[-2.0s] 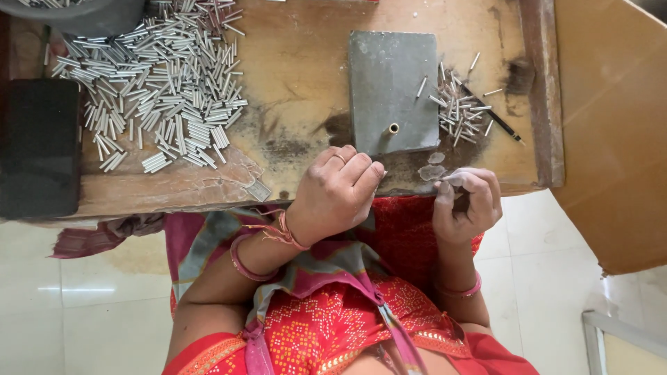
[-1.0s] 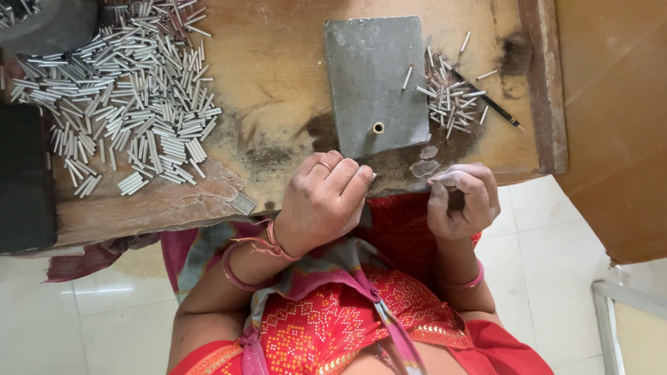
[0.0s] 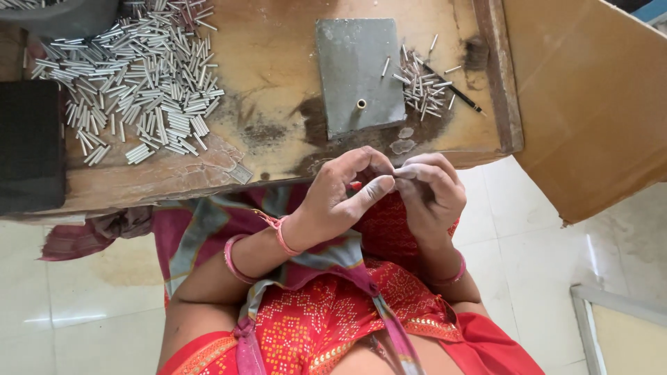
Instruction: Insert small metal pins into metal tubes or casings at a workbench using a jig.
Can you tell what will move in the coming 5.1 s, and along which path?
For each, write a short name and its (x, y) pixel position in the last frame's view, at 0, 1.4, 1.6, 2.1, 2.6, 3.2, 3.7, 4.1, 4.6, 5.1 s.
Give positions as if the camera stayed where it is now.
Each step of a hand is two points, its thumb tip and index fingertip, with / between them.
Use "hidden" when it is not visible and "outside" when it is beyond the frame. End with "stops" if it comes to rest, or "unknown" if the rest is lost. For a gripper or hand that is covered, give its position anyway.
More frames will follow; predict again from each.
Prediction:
small silver metal tube: hidden hidden hidden (371, 146) (373, 154) (376, 164) (372, 166) (368, 163) (378, 174) (383, 170)
left hand: (387, 180)/(387, 177) (234, 103)/(235, 88) (231, 103)/(232, 92) (351, 153)/(359, 148) (360, 178)/(363, 156) (370, 170)/(365, 164) (367, 170)/(359, 167) (367, 172)/(358, 167) (369, 173)/(362, 175) (381, 174)/(370, 175)
right hand: (398, 175)/(404, 172) (385, 150)/(390, 147) (388, 148)/(393, 144) (383, 148)/(377, 146) (377, 161)/(370, 155) (395, 172)/(393, 167) (384, 169)/(385, 166) (377, 171)/(376, 162) (384, 176)/(391, 165) (381, 170)/(386, 165)

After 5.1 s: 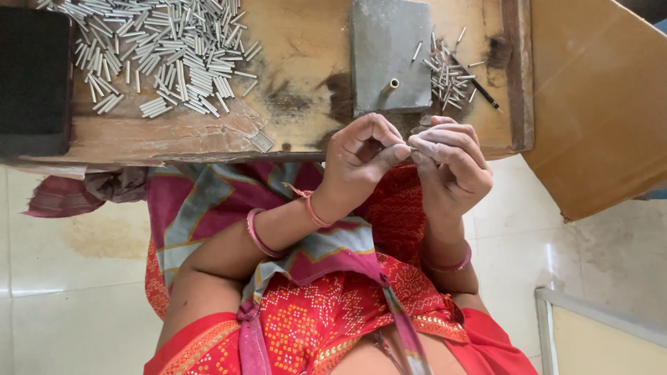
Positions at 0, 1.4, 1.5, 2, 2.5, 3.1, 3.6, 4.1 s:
small silver metal tube: (411, 148) (423, 61) stops
left hand: (407, 153)/(397, 152) (338, 85)/(341, 73) (331, 95)/(340, 75) (337, 100)/(337, 89) (375, 118)/(375, 114) (353, 125)/(352, 119) (240, 66)/(247, 58) (381, 135)/(389, 127)
right hand: (410, 147)/(418, 142) (354, 99)/(352, 84) (353, 99)/(354, 87) (368, 86)/(371, 83) (383, 144)/(380, 144) (389, 136)/(390, 132) (395, 131)/(396, 128) (406, 133)/(401, 130)

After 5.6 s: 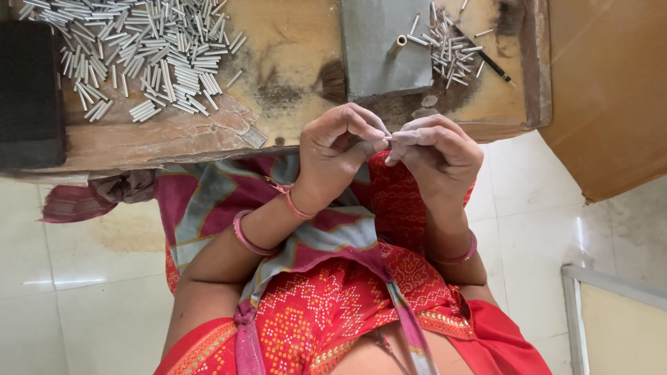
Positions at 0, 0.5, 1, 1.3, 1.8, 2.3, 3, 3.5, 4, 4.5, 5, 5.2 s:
small silver metal tube: (388, 138) (396, 145) (401, 149) (399, 148) (405, 152) (402, 148) (396, 141) (392, 145) (395, 149) (401, 156) (399, 160) (400, 164)
left hand: (384, 143)/(376, 139) (390, 149)/(381, 142) (397, 146)/(381, 142) (393, 147)/(378, 142) (399, 151)/(382, 147) (397, 150)/(380, 144) (389, 139)/(372, 146) (388, 138)/(371, 149) (391, 142)/(373, 152) (394, 155)/(378, 152) (396, 162)/(380, 161) (395, 159)/(379, 166)
right hand: (399, 144)/(400, 138) (404, 145)/(409, 137) (400, 145)/(409, 142) (400, 145)/(410, 144) (407, 150)/(415, 151) (400, 154)/(413, 151) (397, 156)/(411, 154) (398, 157)/(412, 154) (396, 149)/(404, 149) (400, 154)/(409, 154) (396, 163)/(406, 161) (404, 163)/(411, 159)

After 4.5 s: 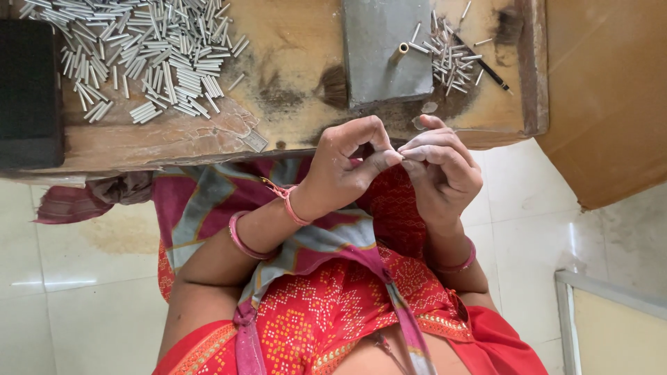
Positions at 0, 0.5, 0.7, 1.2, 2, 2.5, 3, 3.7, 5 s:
small silver metal tube: (402, 157) (400, 161) (401, 165) (403, 169) (405, 168) (404, 171) (404, 205) (397, 84) hidden
left hand: (395, 156)/(379, 153) (397, 163)/(381, 162) (396, 160)/(379, 167) (400, 171)/(382, 171) (402, 171)/(387, 172) (400, 169)/(384, 172) (407, 217)/(383, 203) (360, 115)/(356, 94) (332, 84)/(329, 74)
right hand: (401, 155)/(410, 155) (397, 164)/(407, 162) (405, 164)/(413, 160) (402, 172)/(410, 168) (408, 171)/(414, 168) (403, 173)/(413, 173) (412, 203)/(413, 201) (407, 85)/(406, 81) (355, 77)/(356, 67)

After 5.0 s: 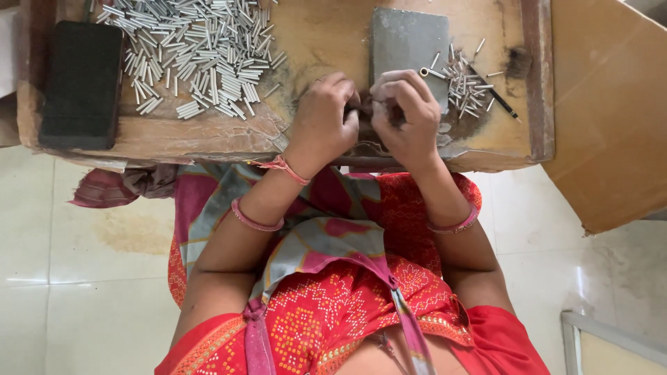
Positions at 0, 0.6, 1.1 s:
left hand: (353, 112)/(352, 104) (386, 146)/(396, 140) (381, 143)/(388, 137)
right hand: (375, 107)/(377, 99) (403, 149)/(397, 141) (405, 142)/(410, 140)

